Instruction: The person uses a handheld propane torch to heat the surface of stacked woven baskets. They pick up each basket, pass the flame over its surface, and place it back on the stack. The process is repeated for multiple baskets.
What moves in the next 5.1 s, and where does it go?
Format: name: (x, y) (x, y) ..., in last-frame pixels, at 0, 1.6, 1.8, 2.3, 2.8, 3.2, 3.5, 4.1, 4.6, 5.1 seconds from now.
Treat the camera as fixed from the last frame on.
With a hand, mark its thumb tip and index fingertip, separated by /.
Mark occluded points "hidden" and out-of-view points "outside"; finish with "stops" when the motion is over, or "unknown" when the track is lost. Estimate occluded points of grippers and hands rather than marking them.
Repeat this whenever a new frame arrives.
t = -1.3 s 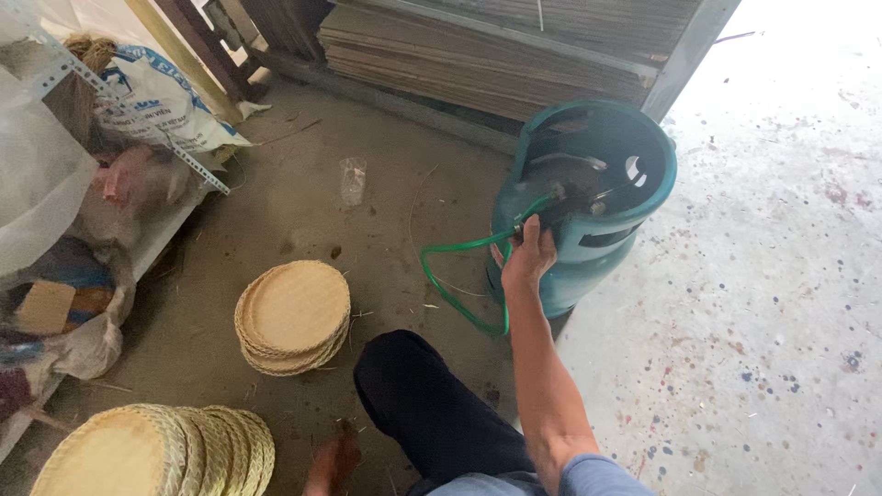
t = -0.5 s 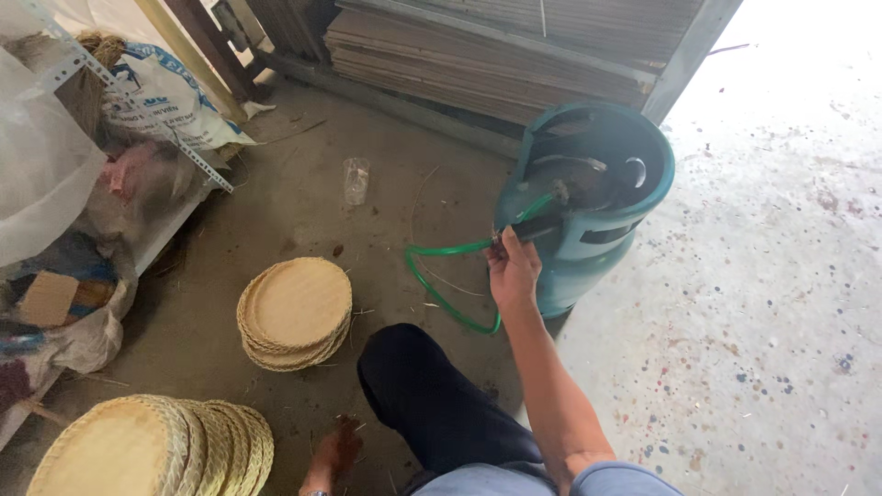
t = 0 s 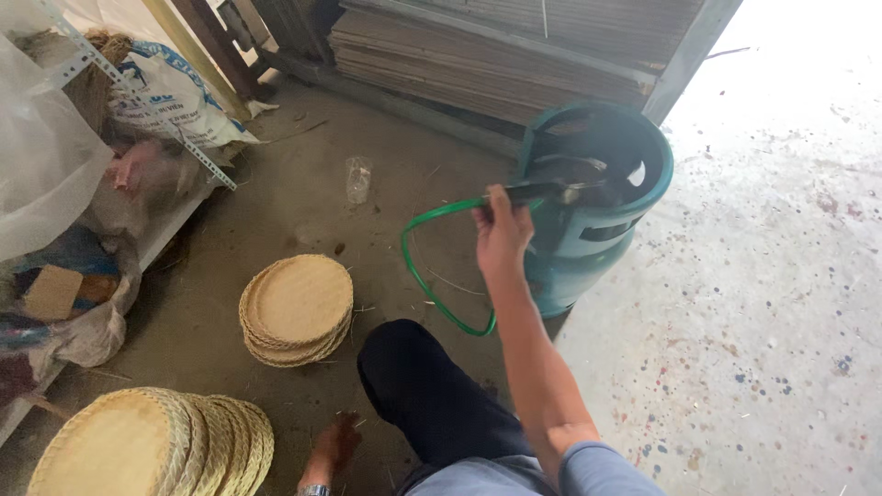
metal gas torch with black handle and green hose: (562, 189) (239, 329) (232, 336) (230, 342) (223, 356) (206, 364) (194, 385) (173, 369) (198, 358) (203, 367)
red lighter: hidden hidden hidden hidden hidden (339, 330) (311, 375) (219, 449) (223, 443) (260, 429)
left hand: (359, 439)/(359, 422) (291, 389)/(297, 382) (287, 391)/(297, 388) (287, 399)/(294, 404) (290, 408)/(292, 407) (294, 420)/(303, 421) (283, 427)/(290, 416) (270, 411)/(271, 422) (281, 403)/(270, 407) (314, 397)/(310, 402)
right hand: (496, 193)/(502, 195) (596, 214)/(601, 209) (604, 210)/(607, 205) unknown

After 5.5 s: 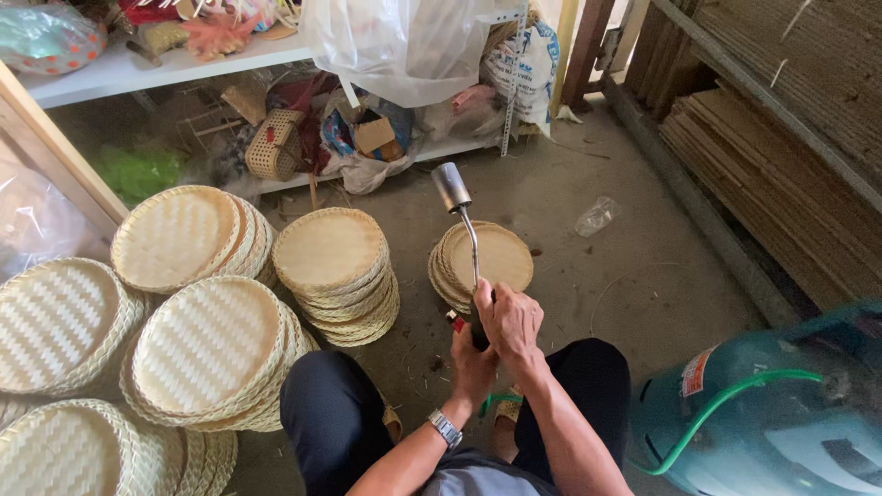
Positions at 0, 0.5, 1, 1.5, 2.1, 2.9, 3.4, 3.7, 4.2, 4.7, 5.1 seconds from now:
metal gas torch with black handle and green hose: (474, 251) (474, 254) (522, 245) (501, 266) (507, 286) (503, 299) (502, 298) (503, 298) (517, 284) (547, 260) (557, 279)
red lighter: (456, 322) (455, 322) (466, 320) (430, 299) (410, 259) (437, 238) (436, 233) (437, 235) (443, 263) (565, 315) (652, 350)
left hand: (505, 336)/(491, 335) (502, 336)/(489, 337) (495, 356)/(487, 344) (437, 309)/(445, 300) (415, 264)/(421, 260) (429, 213)/(440, 246) (424, 211)/(441, 244) (425, 218)/(441, 243) (430, 246)/(450, 266) (571, 327)/(569, 309) (659, 363)/(661, 345)
right hand: (481, 283)/(496, 305) (476, 295)/(494, 306) (510, 302)/(505, 309) (505, 317)/(505, 333) (518, 347)/(517, 365) (517, 362)/(514, 375) (515, 361)/(512, 374) (516, 361)/(511, 371) (523, 344)/(521, 361) (543, 324)/(537, 323) (543, 339)/(539, 345)

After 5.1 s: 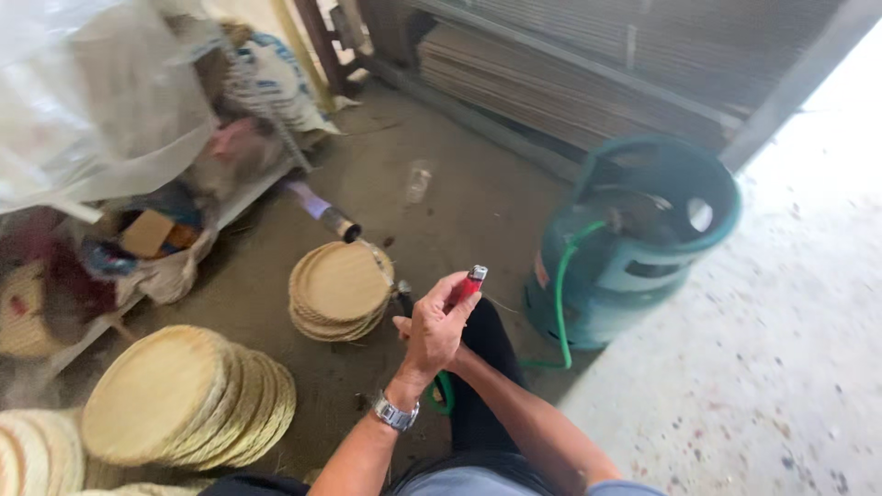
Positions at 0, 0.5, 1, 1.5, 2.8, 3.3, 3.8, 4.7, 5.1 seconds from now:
metal gas torch with black handle and green hose: (383, 265) (389, 274) (359, 286) (358, 284) (350, 257) (348, 261) (338, 269) (292, 335) (289, 316)
round woven bamboo tray: (349, 281) (349, 281) (349, 281) (349, 281) (343, 281) (343, 286) (263, 284) (108, 343) (123, 343)
left hand: (476, 294)/(472, 276) (401, 449)/(412, 412) outside outside (346, 314)/(347, 320) (349, 318)/(347, 319) (265, 337)/(254, 338) (137, 419)/(116, 422) (138, 420)/(122, 423)
right hand: (403, 324)/(406, 330) (401, 322)/(413, 330) (385, 335)/(396, 343) (384, 329)/(391, 335) (372, 308)/(378, 315) (373, 309)/(374, 312) (365, 306)/(372, 321) (340, 368)/(363, 374) (333, 335)/(359, 344)

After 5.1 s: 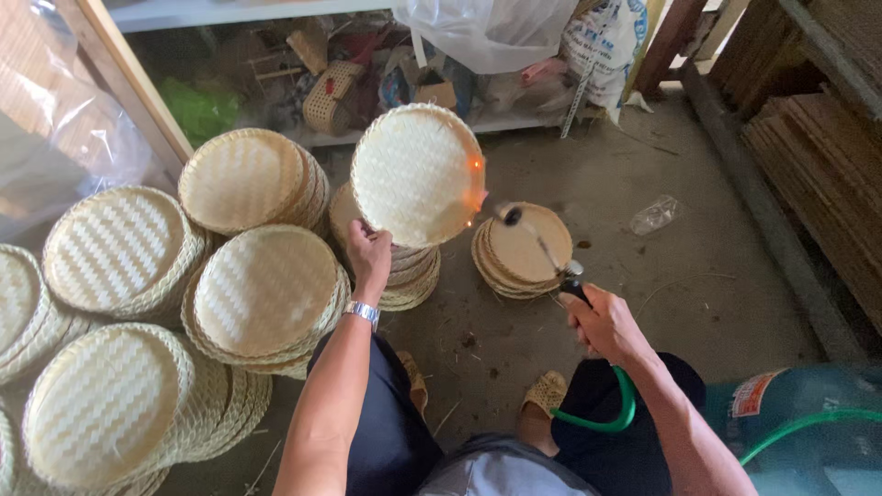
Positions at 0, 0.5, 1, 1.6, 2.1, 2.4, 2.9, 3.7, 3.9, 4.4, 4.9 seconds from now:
metal gas torch with black handle and green hose: (546, 252) (563, 240) (555, 208) (568, 223) (517, 243) (636, 243) (608, 225) (588, 211) (596, 218) (598, 247) (574, 247)
round woven bamboo tray: (418, 175) (431, 189) (451, 205) (471, 219) (485, 221) (467, 198) (495, 214) (496, 295) (493, 296) (501, 332) (501, 332)
left hand: (385, 231)/(374, 224) (391, 233)/(383, 226) (407, 236)/(399, 227) (427, 243)/(420, 232) (441, 249)/(432, 238) (437, 249)/(429, 243) (474, 278)/(467, 266) (461, 248)/(454, 239) (455, 257)/(449, 264) (566, 300)/(558, 268) (593, 307)/(591, 283)
right hand: (567, 294)/(577, 318) (582, 280)/(591, 307) (571, 255)/(578, 283) (582, 270)/(582, 291) (548, 290)/(554, 311) (602, 291)/(603, 308) (571, 268)/(568, 272) (574, 283)/(581, 280) (591, 273)/(597, 288) (584, 308)/(585, 310) (563, 323)/(567, 320)

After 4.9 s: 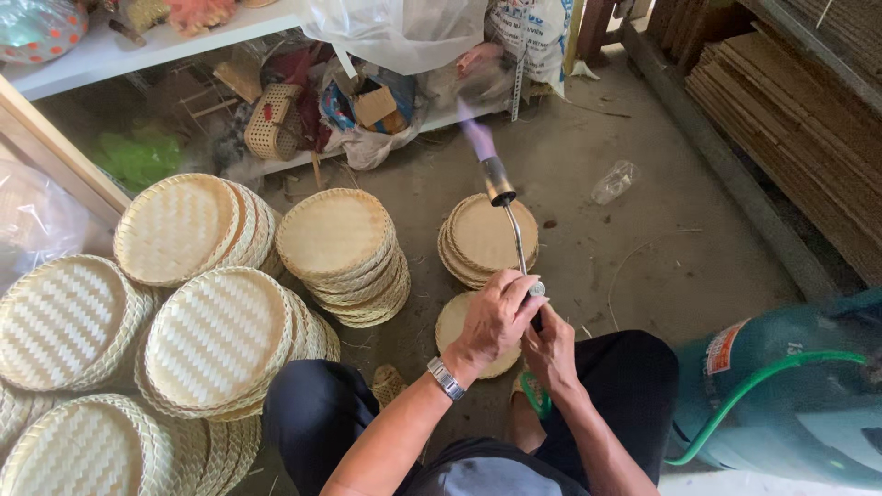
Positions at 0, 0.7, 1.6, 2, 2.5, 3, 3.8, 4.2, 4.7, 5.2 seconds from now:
metal gas torch with black handle and green hose: (518, 241) (515, 239) (507, 233) (504, 232) (516, 245) (520, 245) (514, 240) (496, 250) (496, 240) (474, 239)
round woven bamboo tray: (477, 335) (477, 335) (477, 335) (477, 335) (477, 335) (477, 334) (473, 319) (435, 239) (410, 234) (390, 230)
left hand: (540, 300)/(534, 276) (539, 299)/(530, 271) (537, 285)/(526, 259) (531, 278)/(524, 263) (458, 276)/(450, 269) (449, 327)/(424, 321) (444, 325)/(444, 323) (402, 258)/(397, 253) (367, 253)/(364, 240) (344, 248)/(339, 234)
right hand: (522, 317)/(526, 313) (521, 316)/(524, 314) (513, 311)/(515, 310) (509, 305)/(510, 305) (512, 304)/(516, 314) (514, 307)/(516, 313) (511, 301)/(511, 311) (514, 304)/(521, 307) (510, 306)/(521, 313) (509, 296)/(510, 296)

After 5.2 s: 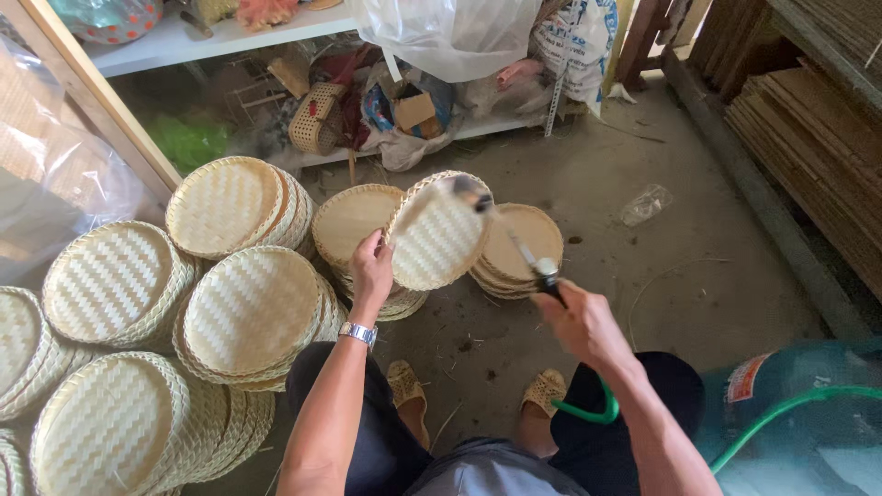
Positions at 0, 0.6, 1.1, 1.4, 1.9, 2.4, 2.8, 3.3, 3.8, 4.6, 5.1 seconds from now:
metal gas torch with black handle and green hose: (518, 244) (547, 250) (534, 270) (512, 287) (520, 280) (543, 240) (503, 247) (538, 254) (560, 243) (531, 275) (506, 269)
round woven bamboo tray: (440, 230) (430, 215) (416, 195) (407, 187) (409, 194) (423, 204) (458, 229) (440, 230) (467, 277) (452, 252) (440, 242)
left hand: (392, 244)/(388, 231) (380, 238)/(380, 224) (370, 234)/(370, 224) (369, 234)/(368, 226) (370, 238)/(369, 229) (381, 243)/(384, 240) (407, 252)/(396, 237) (397, 244)/(375, 226) (450, 285)/(445, 262) (432, 236)/(431, 239) (402, 245)/(409, 243)
right hand: (547, 299)/(547, 300) (565, 301)/(575, 323) (557, 321)/(566, 342) (540, 333)/(550, 352) (545, 323)/(557, 346) (559, 287)/(569, 310) (533, 293)/(538, 305) (560, 301)/(570, 313) (577, 299)/(586, 323) (563, 331)/(561, 331) (535, 326)/(545, 344)

